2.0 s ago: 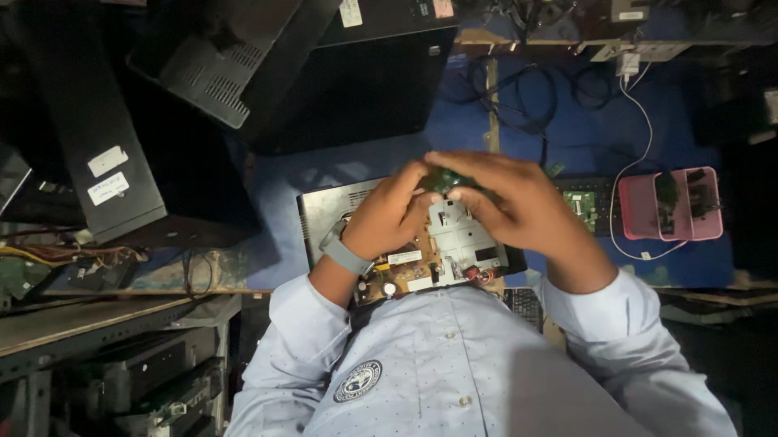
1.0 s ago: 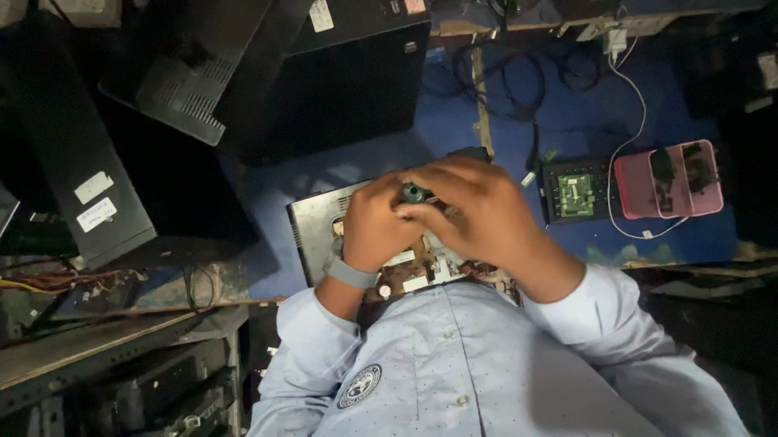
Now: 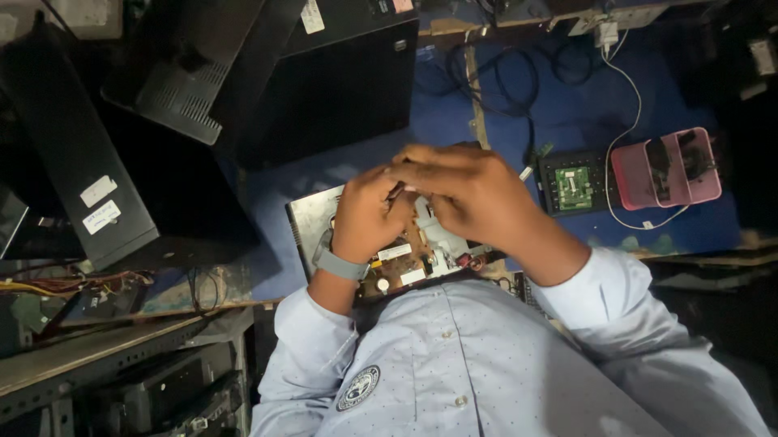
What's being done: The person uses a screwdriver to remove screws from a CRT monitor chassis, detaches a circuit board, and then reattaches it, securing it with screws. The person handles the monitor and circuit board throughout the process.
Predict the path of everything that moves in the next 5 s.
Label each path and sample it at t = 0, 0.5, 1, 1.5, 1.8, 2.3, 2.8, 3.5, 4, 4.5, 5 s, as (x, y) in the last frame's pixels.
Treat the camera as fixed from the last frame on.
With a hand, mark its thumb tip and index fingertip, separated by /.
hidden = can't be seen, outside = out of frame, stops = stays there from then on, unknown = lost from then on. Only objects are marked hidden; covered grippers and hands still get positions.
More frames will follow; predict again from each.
green-handled screwdriver: (404, 191) (398, 198) (457, 304) (514, 308) (592, 253) (612, 221) (576, 236) (453, 322) (453, 321) (442, 315) (437, 319)
left hand: (407, 192)/(415, 179) (406, 199)/(410, 185) (460, 315)/(464, 296) (500, 316)/(497, 292) (448, 308)/(438, 296) (391, 351)/(380, 349) (367, 342)/(365, 337) (437, 328)/(446, 321) (438, 340)/(446, 329) (389, 310)/(394, 302) (387, 314)/(394, 305)
right hand: (435, 191)/(392, 170) (410, 204)/(393, 183) (492, 319)/(487, 305) (521, 315)/(534, 311) (584, 257)/(590, 255) (586, 222)/(601, 219) (553, 228)/(560, 235) (446, 332)/(444, 323) (448, 342)/(449, 329) (447, 332)/(442, 318) (445, 333)/(436, 321)

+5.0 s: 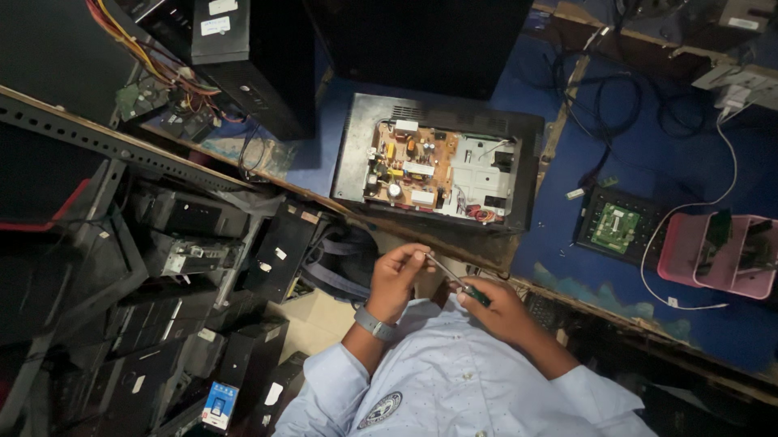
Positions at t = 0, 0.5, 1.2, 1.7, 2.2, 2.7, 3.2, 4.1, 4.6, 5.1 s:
green-handled screwdriver: (461, 283) (464, 286) (467, 273) (460, 243) (423, 195) (412, 188) (406, 186) (400, 190) (390, 187) (395, 196)
left hand: (419, 254)/(428, 251) (426, 254)/(433, 250) (411, 246)/(422, 238) (396, 221)/(406, 209) (362, 206)/(357, 181) (359, 206)/(358, 182) (359, 205)/(357, 182) (357, 200)/(358, 175) (384, 206)/(385, 170) (393, 216)/(399, 184)
right hand: (461, 299)/(456, 287) (472, 306)/(457, 299) (469, 292)/(473, 271) (464, 262)/(465, 237) (446, 217)/(436, 191) (441, 196)/(418, 179) (437, 190)/(413, 177) (420, 218)/(412, 194) (380, 206)/(415, 175) (384, 215)/(418, 189)

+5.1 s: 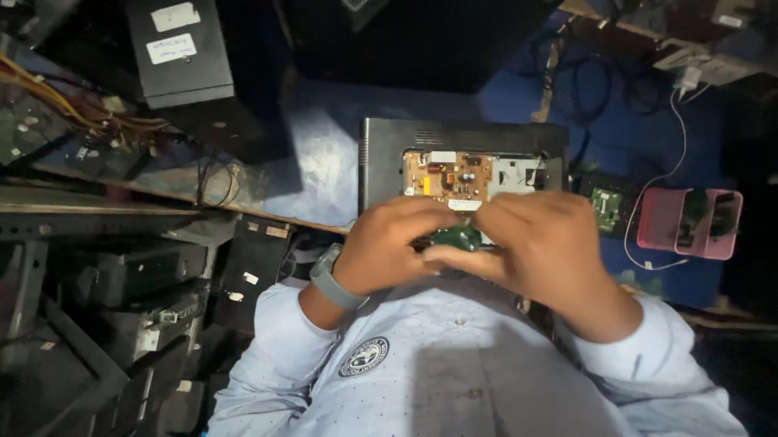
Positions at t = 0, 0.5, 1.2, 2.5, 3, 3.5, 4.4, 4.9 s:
green-handled screwdriver: (453, 238) (456, 236) (438, 235) (454, 248) (438, 243) (425, 248) hidden hidden
left hand: (456, 261)/(460, 225) (452, 249)/(457, 219) (455, 239)/(446, 214) (451, 259)/(452, 226) (450, 249)/(441, 222) (447, 254)/(438, 229) (446, 251)/(451, 232) (440, 250)/(447, 225)
right hand: (445, 261)/(476, 225) (429, 248)/(476, 221) (462, 271)/(452, 221) (438, 276)/(474, 239) (437, 269)/(447, 226) (449, 260)/(437, 233) (450, 252)/(448, 230) (448, 248)/(452, 225)

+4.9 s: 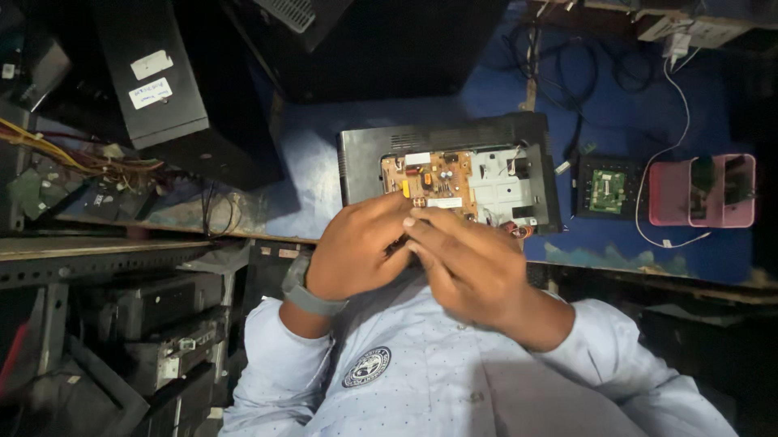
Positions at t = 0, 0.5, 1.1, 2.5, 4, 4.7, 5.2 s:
green-handled screwdriver: hidden (450, 242) (592, 194) (593, 164) (588, 171) (592, 164) (598, 173)
left hand: (417, 248)/(419, 223) (377, 228)/(374, 209) (391, 221)/(375, 188) (416, 214)/(387, 181) (409, 210)/(386, 181) (415, 210)/(392, 182) (416, 212)/(393, 182)
right hand: (418, 243)/(415, 221) (451, 264)/(450, 225) (576, 234)/(584, 203) (563, 186)/(574, 183) (560, 192)/(569, 194) (564, 186)/(573, 185) (566, 184)/(573, 194)

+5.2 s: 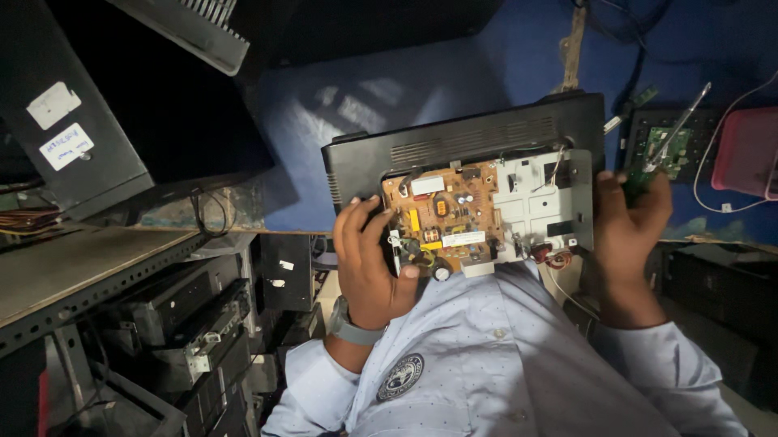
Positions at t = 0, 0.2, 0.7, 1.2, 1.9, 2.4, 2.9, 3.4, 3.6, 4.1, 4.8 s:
green-handled screwdriver: (653, 164) (655, 162) (658, 163) (665, 167) (688, 172) (686, 168) (720, 166) (676, 240) (670, 249) (620, 223) (629, 220)
black chassis with exposed power board: (467, 198) (469, 198) (469, 196) (463, 195) (465, 191) (463, 189) (469, 191) (491, 201) (491, 196) stops
left hand: (416, 264)/(386, 209) (417, 262)/(386, 209) (418, 264)/(388, 209) (420, 266)/(390, 211) (430, 270)/(398, 215) (440, 272)/(405, 222) (438, 269)/(408, 226) (425, 268)/(385, 221) (422, 259)/(381, 218) (413, 248)/(381, 212) (412, 246)/(386, 210)
right hand: (607, 175)/(616, 190) (609, 176)/(619, 188) (612, 177)/(622, 182) (611, 174)/(622, 184) (617, 173)/(631, 180) (615, 173)/(626, 176) (632, 173)/(634, 176) (635, 239)/(644, 231) (633, 254)/(644, 245) (593, 225)/(598, 215) (593, 220)/(614, 205)

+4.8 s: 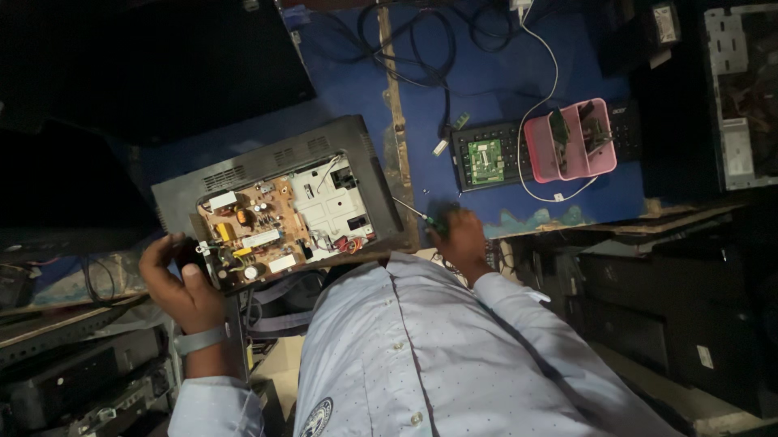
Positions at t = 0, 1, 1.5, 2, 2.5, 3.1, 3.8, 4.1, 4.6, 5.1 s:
small green circuit board: (485, 161) (486, 151) (423, 186) (341, 272) (229, 278) (258, 237) (300, 212) (309, 214) (310, 210) (328, 202)
left hand: (187, 262)/(169, 238) (183, 266)/(166, 243) (261, 282)/(240, 267) (333, 298)/(317, 274) (216, 305)/(188, 291) (236, 268)/(213, 236) (275, 222)/(256, 179) (284, 217)/(270, 175) (288, 217)/(277, 175) (303, 212)/(296, 176)
right hand: (431, 230)/(444, 214) (470, 166)/(485, 157) (413, 223)/(431, 180) (345, 322)/(344, 255) (327, 271)/(330, 232) (344, 268)/(337, 259) (341, 282)/(336, 265) (341, 289)/(344, 269) (335, 242)/(327, 232) (339, 182)/(328, 166)

